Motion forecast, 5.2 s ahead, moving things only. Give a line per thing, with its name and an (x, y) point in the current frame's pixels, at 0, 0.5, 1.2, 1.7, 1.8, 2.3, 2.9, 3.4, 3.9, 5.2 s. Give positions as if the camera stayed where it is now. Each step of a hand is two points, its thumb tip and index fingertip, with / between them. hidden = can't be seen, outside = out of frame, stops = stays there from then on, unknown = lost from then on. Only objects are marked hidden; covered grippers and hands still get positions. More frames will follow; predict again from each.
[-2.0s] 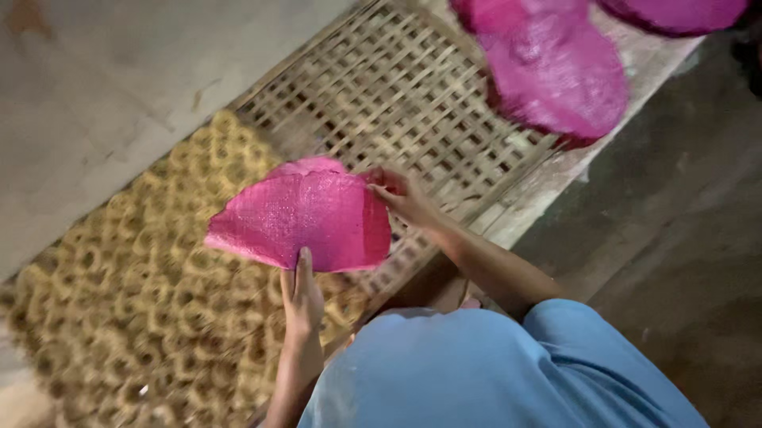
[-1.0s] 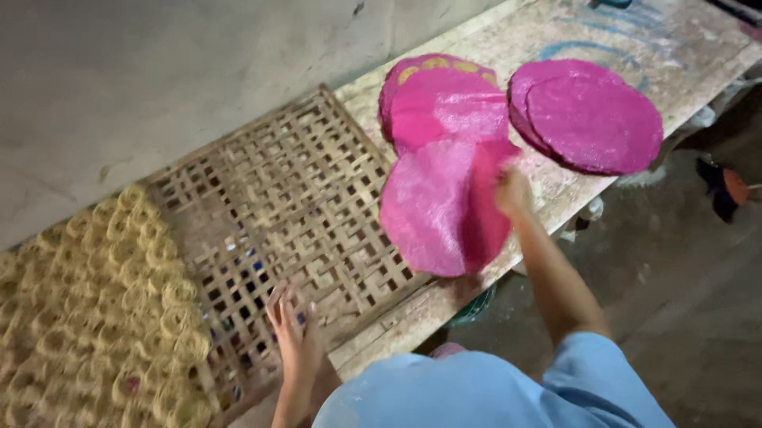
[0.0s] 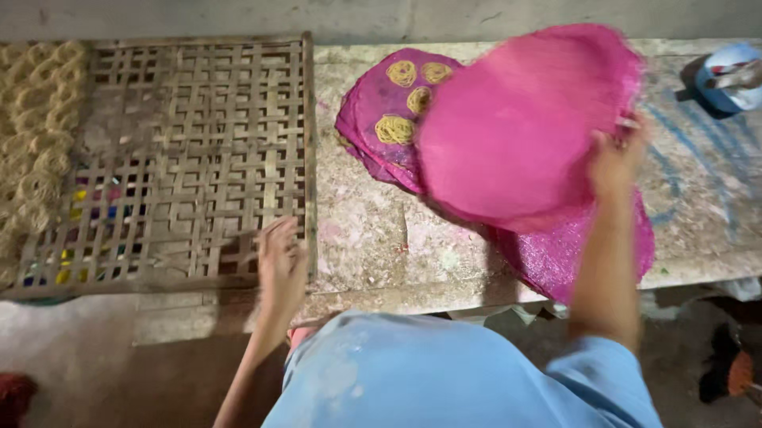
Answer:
pink round mesh sheet: (524, 128) (579, 213) stops
pink round mesh sheet: (395, 113) (425, 115) (444, 108) (294, 133) (245, 163) (211, 205) stops
yellow noodle nest: (401, 131) (401, 131) (422, 129) (249, 168) (202, 199) (207, 247) (195, 262) (113, 277) (32, 277) (32, 284)
yellow noodle nest: (388, 130) (388, 130) (411, 116) (216, 159) (167, 193) (157, 248) (157, 248) (157, 248) (157, 248) (47, 276)
yellow noodle nest: (402, 73) (402, 73) (415, 60) (243, 84) (195, 119) (165, 177) stops
yellow noodle nest: (437, 74) (437, 74) (442, 75) (299, 82) (252, 113) (214, 165) stops
yellow noodle nest: hidden (469, 91) (476, 87) (349, 89) (298, 118) (257, 175) stops
yellow noodle nest: hidden (455, 111) (460, 115) (327, 132) (279, 161) (238, 204) stops
yellow noodle nest: hidden (481, 124) (492, 117) (373, 130) (323, 159) (276, 210) stops
yellow noodle nest: (420, 101) (420, 101) (431, 102) (273, 126) (225, 159) (202, 205) stops
yellow noodle nest: hidden (426, 142) (438, 145) (281, 182) (232, 211) (207, 249) stops
yellow noodle nest: hidden (459, 145) (467, 151) (337, 179) (289, 204) (248, 241) stops
left hand: (301, 244)/(296, 222) (371, 120)/(349, 105) (398, 93)/(389, 89) (203, 132)/(187, 128) (161, 163)/(143, 159) (151, 266)/(140, 249) (189, 289)/(180, 261) (101, 283)/(105, 271) (22, 267)/(31, 255) (31, 280)/(47, 264)
right hand: (593, 135)/(625, 109) (526, 147)/(531, 135) (505, 93)/(508, 96) (393, 101)/(396, 102) (344, 127)/(343, 127) (224, 226)/(220, 214) (194, 275)/(194, 262) (119, 278)/(128, 270) (60, 269)/(53, 253) (60, 300)/(64, 281)

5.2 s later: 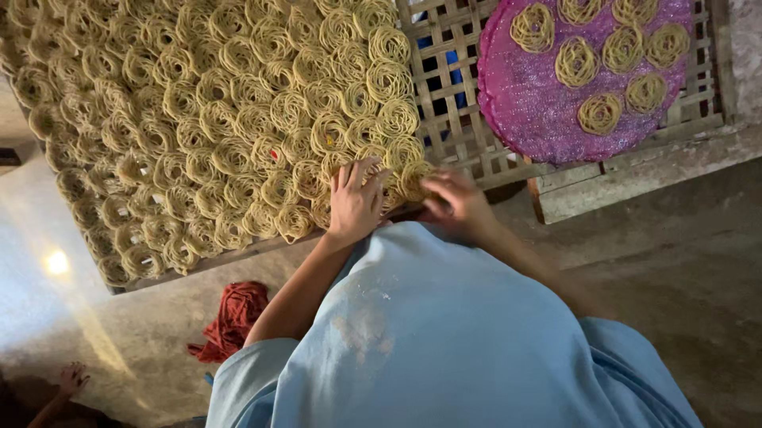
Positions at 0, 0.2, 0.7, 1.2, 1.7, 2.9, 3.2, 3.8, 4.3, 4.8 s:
yellow noodle nest: (417, 181) (405, 164) (405, 164) (405, 164) hidden hidden hidden hidden hidden hidden
yellow noodle nest: (532, 27) (532, 27) (520, 20) outside outside stops
yellow noodle nest: (579, 7) (579, 7) (579, 7) (579, 7) (579, 7) outside outside (448, 20) (455, 11) outside
yellow noodle nest: (635, 8) (635, 8) (635, 8) (635, 8) (635, 8) (635, 8) (635, 8) (668, 7) outside outside
left hand: (378, 190)/(389, 171) (393, 186)/(406, 169) (479, 137)/(490, 116) (475, 122)/(485, 105) (461, 112)/(465, 103) (551, 23)/(553, 17) (482, 9)/(482, 8) (432, 41)/(431, 33) (443, 44)/(433, 20) outside
right hand: (428, 202)/(425, 183) (487, 135)/(488, 125) (524, 36)/(525, 32) outside outside (600, 27)/(606, 18) outside/(668, 1) (662, 18)/(661, 17) outside outside

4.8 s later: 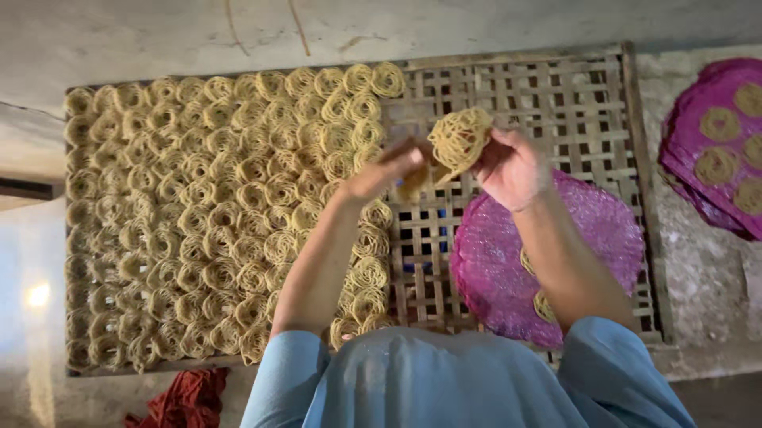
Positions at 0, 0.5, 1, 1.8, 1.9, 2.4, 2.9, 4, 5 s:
yellow noodle nest: (412, 176) (409, 220) (366, 190) (379, 171) (380, 179) (385, 210) (370, 196) (362, 195) (393, 196)
yellow noodle nest: (460, 138) (476, 92) (394, 106) stops
yellow noodle nest: hidden hidden hidden (430, 164) (439, 158) (454, 116) (403, 134) stops
yellow noodle nest: hidden hidden hidden hidden hidden hidden hidden (432, 157) (400, 162)
left hand: (417, 158)/(422, 145) (423, 212)/(427, 200) (357, 174)/(380, 166) (404, 188)/(401, 148) (418, 188)/(414, 144) (398, 215)/(393, 214) (370, 201)/(362, 193) (370, 204)/(366, 176) (386, 201)/(385, 169)
right hand: (506, 129)/(483, 124) (470, 95)/(473, 87) (396, 102)/(399, 87) (424, 156)/(426, 155) (430, 151)/(429, 149) (449, 103)/(451, 101) (406, 132)/(404, 119) (425, 153)/(433, 149) (409, 194)/(410, 187)

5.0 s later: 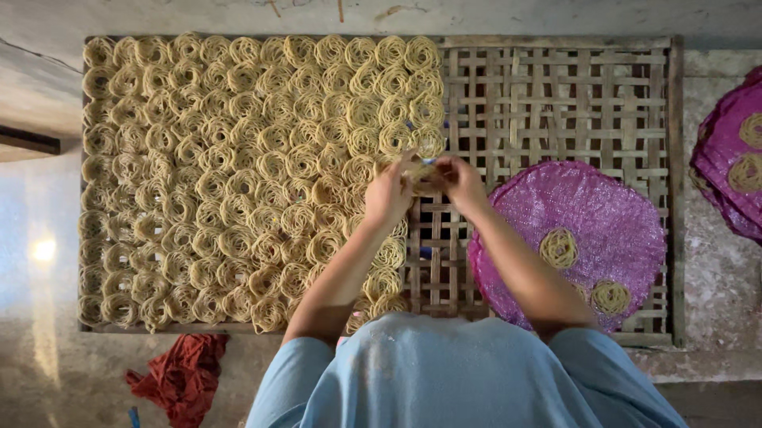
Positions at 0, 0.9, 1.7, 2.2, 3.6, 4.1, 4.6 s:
yellow noodle nest: (557, 248) (563, 251) (428, 175) (432, 200) stops
yellow noodle nest: (579, 292) (579, 292) (579, 292) hidden (422, 279) (367, 279) (371, 282)
yellow noodle nest: (610, 297) (610, 297) (610, 297) (610, 297) (631, 298) (486, 240) (431, 221)
left hand: (408, 181)/(410, 148) (481, 248)/(510, 236) (379, 209)/(383, 197) (449, 254)/(456, 254) (410, 271)/(413, 260) (359, 271)/(364, 261) (370, 273)/(373, 262)
right hand: (431, 176)/(432, 169) (561, 241)/(571, 225) (435, 200)/(435, 176) (540, 246)/(544, 233) (624, 296)/(632, 292) (499, 233)/(499, 224) (443, 214)/(452, 203)

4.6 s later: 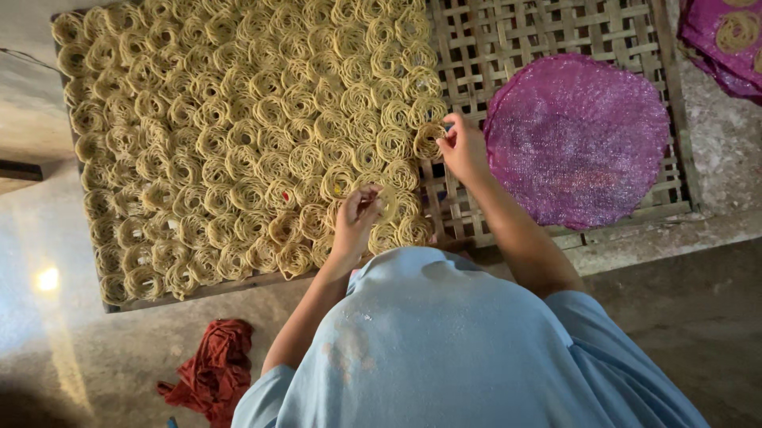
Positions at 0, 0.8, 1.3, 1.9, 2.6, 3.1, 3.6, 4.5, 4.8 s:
pink round mesh sheet: (575, 140) (575, 140) (580, 141) (716, 119) (761, 157) stops
yellow noodle nest: (383, 202) (432, 171) (437, 172) (437, 172) (437, 172) (437, 172) (437, 172) hidden hidden
yellow noodle nest: hidden hidden hidden (494, 153) (500, 155) (452, 204) (436, 201) hidden hidden
yellow noodle nest: hidden hidden hidden (547, 194) (547, 194) (547, 194) (547, 194) (547, 194) (446, 230)
left hand: (379, 200)/(381, 190) (402, 203)/(401, 191) (463, 203)/(462, 189) (471, 180)/(473, 158) (502, 154)/(494, 148) (416, 216)/(414, 200) (408, 223)/(413, 208) (448, 168)/(470, 153) (429, 170)/(447, 158)
right hand: (440, 138)/(447, 124) (442, 171)/(442, 157) (492, 166)/(505, 153) outside (566, 181)/(563, 173) (465, 202)/(460, 194) (469, 196)/(469, 180) (464, 237)/(463, 226) (457, 244)/(448, 232)

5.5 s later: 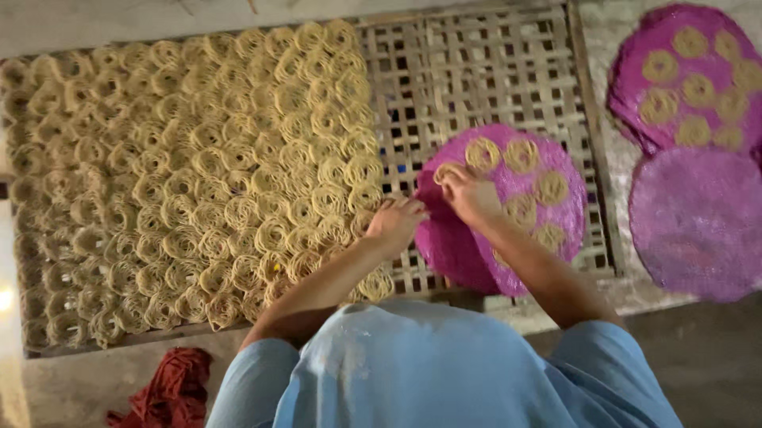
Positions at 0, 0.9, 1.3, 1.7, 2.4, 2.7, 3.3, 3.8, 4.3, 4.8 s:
pink round mesh sheet: (500, 209) (500, 209) (500, 209) (503, 213) (443, 191) (320, 190) (306, 201) stops
yellow noodle nest: (450, 177) (372, 36) stops
yellow noodle nest: (482, 155) (482, 155) (482, 155) (484, 155) (487, 129) (450, 70) (401, 32) stops
yellow noodle nest: (522, 156) (522, 156) (522, 156) (522, 156) (397, 133) (326, 120) (312, 138) (343, 127) (383, 62) (374, 68)
yellow noodle nest: (550, 187) (550, 187) (550, 187) (550, 187) (420, 164) (358, 153) (353, 165) stops
left hand: (410, 228)/(427, 214) (406, 212)/(415, 200) (438, 204)/(430, 182) (445, 201)/(435, 176) (423, 181)/(420, 156) (266, 187)/(247, 161) (315, 156)/(298, 136) (345, 139)/(335, 131) (347, 167)/(340, 146) (346, 165)/(336, 150)
right hand: (446, 185)/(447, 178) (385, 30)/(385, 17) (505, 156)/(515, 145) (475, 177)/(478, 168) (516, 123)/(499, 119) (460, 68)/(460, 61) (403, 26)/(410, 12) (360, 112)/(357, 120) (393, 47)/(385, 46) (379, 63)/(387, 57)

